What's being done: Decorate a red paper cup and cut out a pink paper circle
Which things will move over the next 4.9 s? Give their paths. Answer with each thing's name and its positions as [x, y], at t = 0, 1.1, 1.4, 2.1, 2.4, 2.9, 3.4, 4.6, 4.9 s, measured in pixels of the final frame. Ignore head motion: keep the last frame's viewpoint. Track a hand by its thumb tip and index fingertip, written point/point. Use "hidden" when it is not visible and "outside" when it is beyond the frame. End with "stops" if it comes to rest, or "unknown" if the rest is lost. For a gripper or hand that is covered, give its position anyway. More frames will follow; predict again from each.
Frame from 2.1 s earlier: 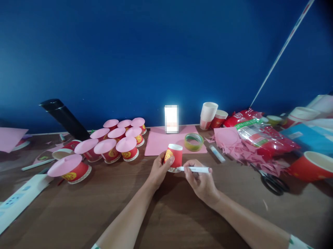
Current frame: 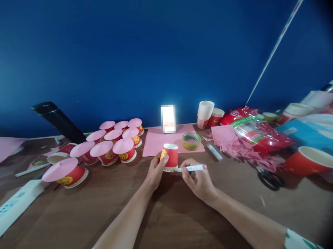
white marker pen: [190, 168] [193, 167] [191, 167] [198, 170] [196, 171] [193, 173] [192, 173] [194, 170] [194, 170]

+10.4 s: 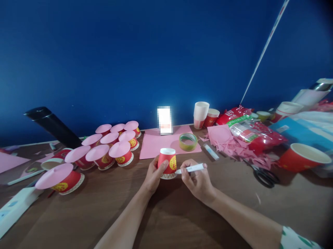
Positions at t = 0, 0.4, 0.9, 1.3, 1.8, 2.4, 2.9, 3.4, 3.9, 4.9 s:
white marker pen: [191, 169] [189, 168] [187, 175] [188, 173] [190, 171] [188, 171] [197, 165] [194, 173] stops
left hand: [168, 161]/[170, 157] [168, 162]/[169, 157] [164, 159]/[167, 154] [168, 161]/[167, 154] [169, 162]/[169, 155] [169, 162]/[168, 155] [159, 156]/[166, 155] stops
right hand: [183, 169]/[183, 172] [181, 170]/[182, 173] [180, 176]/[179, 177] [181, 172]/[180, 176] [182, 170]/[182, 173] [181, 173]/[181, 175] [190, 164]/[188, 168] [185, 173]/[183, 172] stops

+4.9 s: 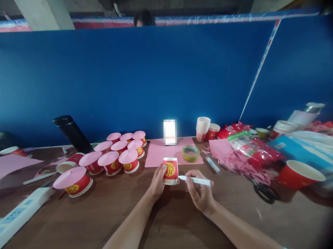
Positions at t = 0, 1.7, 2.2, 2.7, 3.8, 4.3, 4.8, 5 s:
white marker pen: [196, 181] [187, 171] [185, 175] stops
left hand: [166, 165]/[170, 166] [160, 165]/[163, 163] [161, 162]/[166, 162] stops
right hand: [188, 179]/[186, 178] [183, 172]/[179, 167] [182, 175]/[179, 168] [183, 177]/[178, 170] [184, 184]/[176, 168] [185, 184]/[177, 170] [183, 179]/[176, 168] [184, 180]/[177, 166]

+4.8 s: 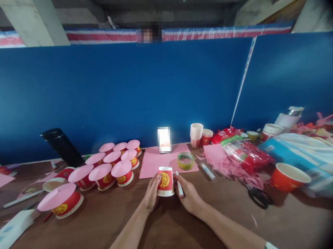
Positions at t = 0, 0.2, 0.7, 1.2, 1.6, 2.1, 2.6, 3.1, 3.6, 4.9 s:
white marker pen: [179, 185] [179, 184] [187, 181] [188, 194] [186, 192] [185, 192] [185, 192] [186, 189] stops
right hand: [178, 190]/[170, 179] [180, 191]/[172, 177] [183, 180]/[179, 172] [180, 194]/[178, 190] [179, 192]/[178, 193] [179, 193]/[177, 194] [179, 192]/[177, 195] [180, 190]/[179, 193] [180, 190]/[179, 194] [181, 187]/[180, 191]

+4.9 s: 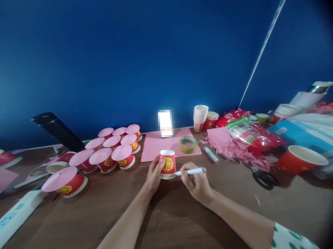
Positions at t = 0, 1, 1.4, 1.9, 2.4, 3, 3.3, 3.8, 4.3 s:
red paper cup with gold emblem: [167, 164] [167, 164] [167, 164] [163, 162] [164, 158] [161, 160] [161, 157] [162, 159] [166, 160]
white marker pen: [190, 172] [190, 171] [190, 171] [192, 167] [183, 167] [186, 168] [189, 165] [186, 166] [182, 169]
left hand: [164, 160]/[166, 156] [163, 160]/[167, 158] [163, 160]/[167, 158] [157, 157]/[163, 157] [156, 157]/[162, 153] [163, 160]/[163, 154] [153, 156]/[158, 154] [154, 157]/[161, 155] [168, 162]/[166, 153]
right hand: [183, 170]/[182, 174] [184, 170]/[183, 174] [183, 170]/[183, 174] [185, 166]/[181, 161] [178, 171]/[176, 159] [181, 170]/[178, 161] [184, 165]/[181, 157] [182, 166]/[179, 159] [178, 172]/[172, 163]

